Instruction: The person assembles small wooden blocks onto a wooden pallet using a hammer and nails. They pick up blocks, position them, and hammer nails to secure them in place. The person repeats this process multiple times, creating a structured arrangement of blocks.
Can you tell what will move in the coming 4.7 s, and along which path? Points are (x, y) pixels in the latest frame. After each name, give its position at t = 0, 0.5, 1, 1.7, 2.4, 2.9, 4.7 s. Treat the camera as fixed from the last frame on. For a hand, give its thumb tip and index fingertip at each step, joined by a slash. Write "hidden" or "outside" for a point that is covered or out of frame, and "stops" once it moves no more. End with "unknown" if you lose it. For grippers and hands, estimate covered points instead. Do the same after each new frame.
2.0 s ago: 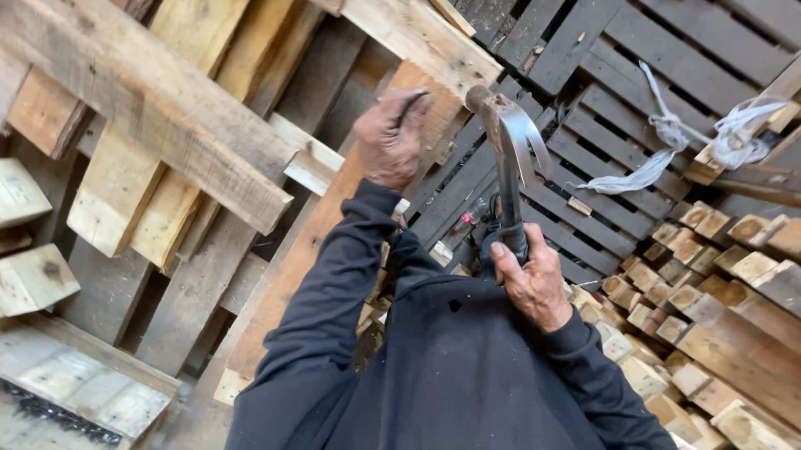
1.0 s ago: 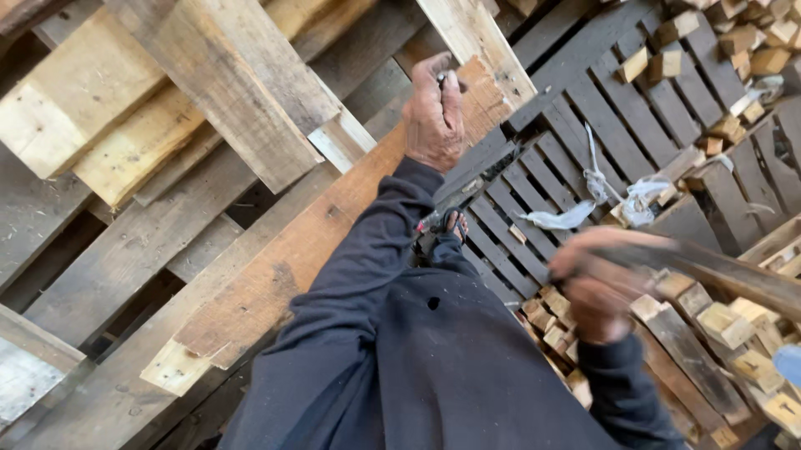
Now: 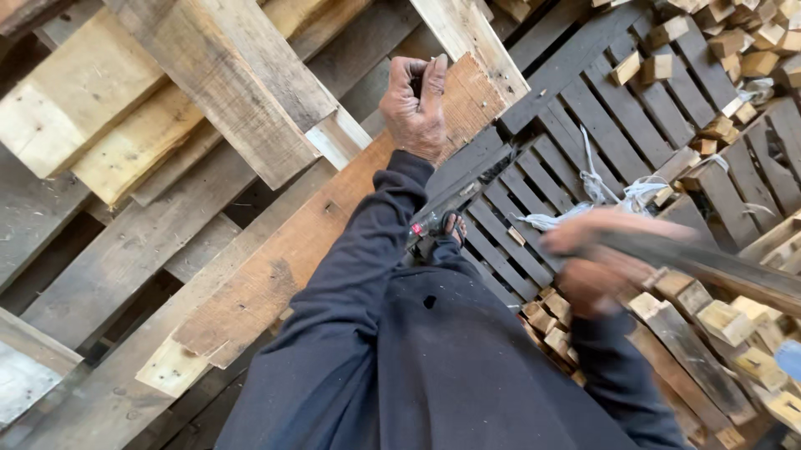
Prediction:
claw hammer: (726, 269) (505, 158) (499, 164) (658, 180) (717, 246) hidden hidden
bunch of nails: (417, 85) (414, 79) (411, 81) (425, 84) (377, 75) (378, 67) hidden
left hand: (439, 64)/(429, 83) (441, 62)/(437, 71) (449, 82)/(446, 71) (431, 71)/(433, 45) (387, 72)/(392, 66) (384, 65)/(388, 56) (271, 230)/(262, 210)
right hand: (651, 244)/(606, 227) (497, 217)/(495, 222) (491, 224)/(491, 226) (637, 234)/(602, 209) (691, 216)/(649, 232) (740, 234)/(691, 241) unknown

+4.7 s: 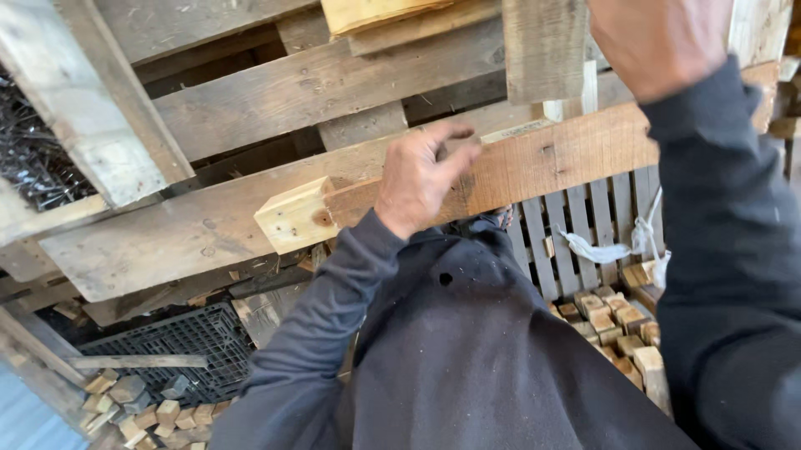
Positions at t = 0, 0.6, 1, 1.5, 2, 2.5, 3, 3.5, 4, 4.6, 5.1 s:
claw hammer: hidden hidden hidden hidden hidden hidden outside outside (679, 238) (604, 227) outside
bunch of nails: hidden hidden hidden hidden hidden (457, 181) (514, 179) (503, 142) (506, 139) (520, 141) (538, 142)
single nail: hidden hidden hidden hidden hidden hidden hidden (517, 139) (539, 131) (546, 138) (564, 143)
left hand: (474, 156)/(468, 130) (489, 186)/(446, 123) (490, 162)/(455, 145) (492, 164)/(461, 124) (493, 169)/(460, 106) (462, 158)/(468, 148) (502, 145)/(520, 136) (494, 113)/(507, 129) (546, 136)/(539, 123) (551, 138)/(545, 130) (551, 136)/(558, 120)

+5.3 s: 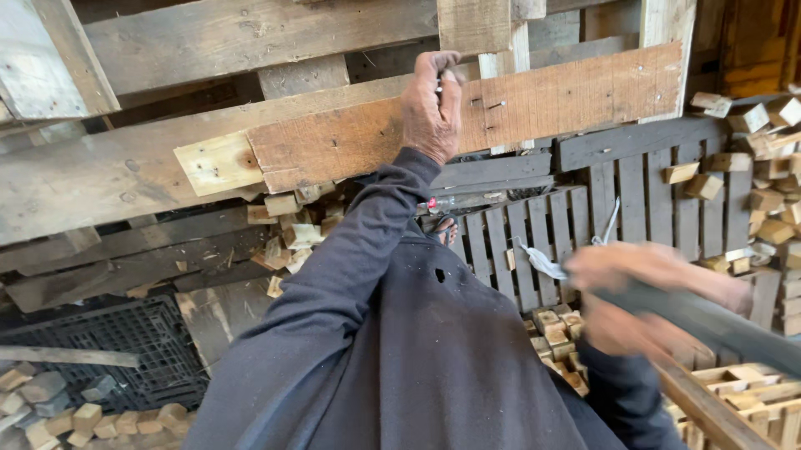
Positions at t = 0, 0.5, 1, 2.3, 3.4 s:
claw hammer: (726, 331) (757, 314) (761, 326) (521, 189) (712, 326)
bunch of nails: (439, 85) (423, 75) (422, 72) (430, 126) hidden
left hand: (453, 72)/(457, 58) (434, 64)/(434, 50) (429, 65)/(427, 51) (459, 125)/(457, 114) (417, 36)/(414, 25)
right hand: (622, 316)/(605, 268) (672, 290)/(642, 278) (684, 290)/(653, 279) (503, 249)/(500, 256) outside/(766, 383)

